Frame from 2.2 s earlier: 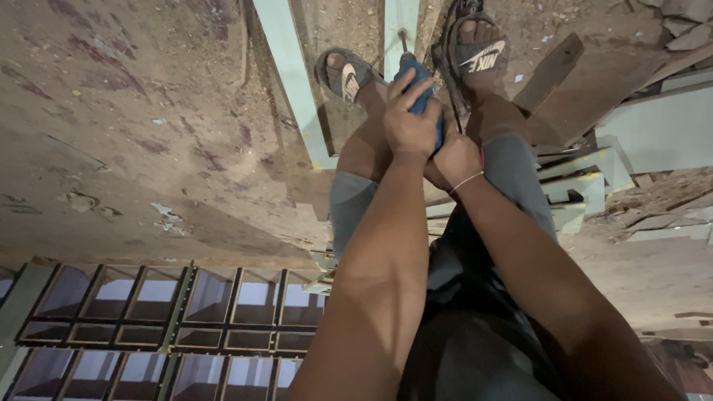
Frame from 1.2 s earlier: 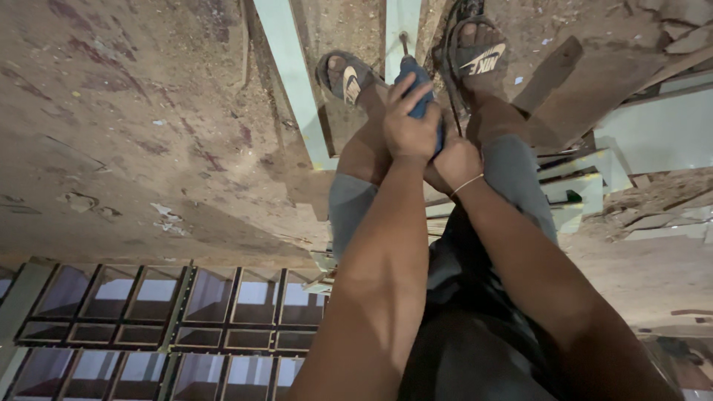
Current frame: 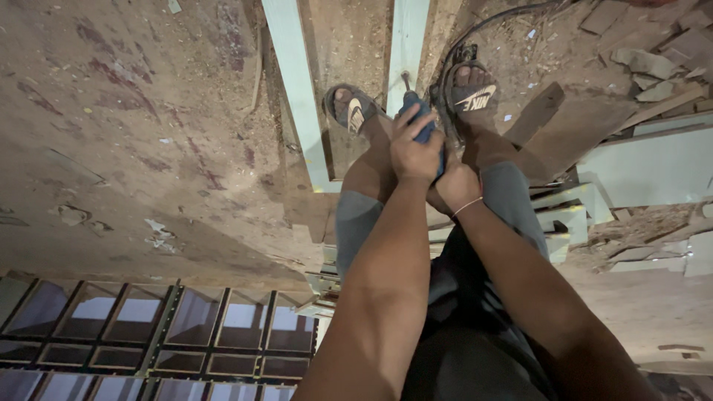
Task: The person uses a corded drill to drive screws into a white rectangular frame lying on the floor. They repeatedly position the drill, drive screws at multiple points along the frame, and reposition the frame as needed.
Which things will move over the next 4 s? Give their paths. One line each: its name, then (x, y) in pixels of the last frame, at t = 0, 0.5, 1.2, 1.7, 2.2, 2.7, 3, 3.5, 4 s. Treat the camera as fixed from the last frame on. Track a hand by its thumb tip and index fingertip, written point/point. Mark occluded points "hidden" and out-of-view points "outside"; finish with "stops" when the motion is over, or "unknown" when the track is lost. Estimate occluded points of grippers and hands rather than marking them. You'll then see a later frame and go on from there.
blue corded drill: (420, 126) (421, 125) (419, 128) (420, 143) (458, 163) (461, 163) (440, 158) (419, 148) (413, 135)
left hand: (436, 132)/(433, 116) (436, 132)/(433, 116) (433, 134)/(430, 117) (440, 154)/(437, 137) (422, 61)/(424, 52) (432, 62)/(438, 47) (429, 122)/(407, 109) (405, 126)/(419, 127) (437, 144)/(406, 131)
right hand: (420, 177)/(450, 136) (416, 178)/(453, 133) (420, 172)/(446, 133) (419, 195)/(445, 152) (457, 206)/(483, 169) (459, 207)/(489, 171) (445, 201)/(464, 161) (431, 191)/(444, 143) (424, 187)/(436, 160)

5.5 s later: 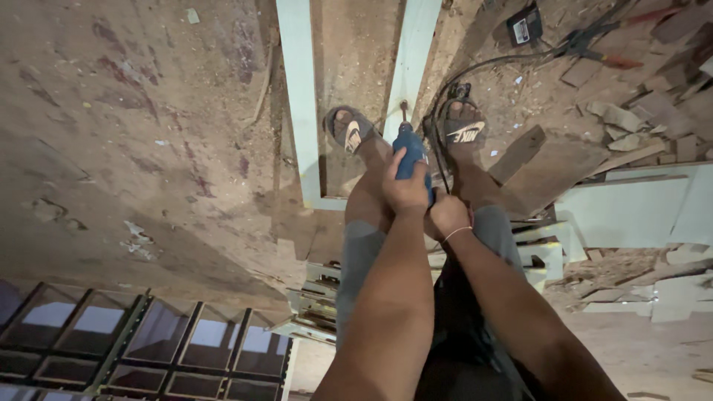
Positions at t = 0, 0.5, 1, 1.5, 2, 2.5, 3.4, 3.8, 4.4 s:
left hand: (421, 162)/(405, 149) (420, 160)/(405, 148) (426, 158)/(409, 145) (422, 158)/(407, 146) (418, 160)/(406, 148) (420, 161)/(410, 147) (422, 164)/(415, 156) (408, 159)/(400, 147) (406, 159)/(395, 141)
right hand: (435, 201)/(433, 194) (436, 198)/(433, 192) (432, 198)/(435, 191) (423, 202)/(430, 193) (419, 205)/(427, 194) (421, 205)/(428, 194) (412, 204)/(428, 169) (400, 204)/(425, 166) (410, 203)/(435, 159)

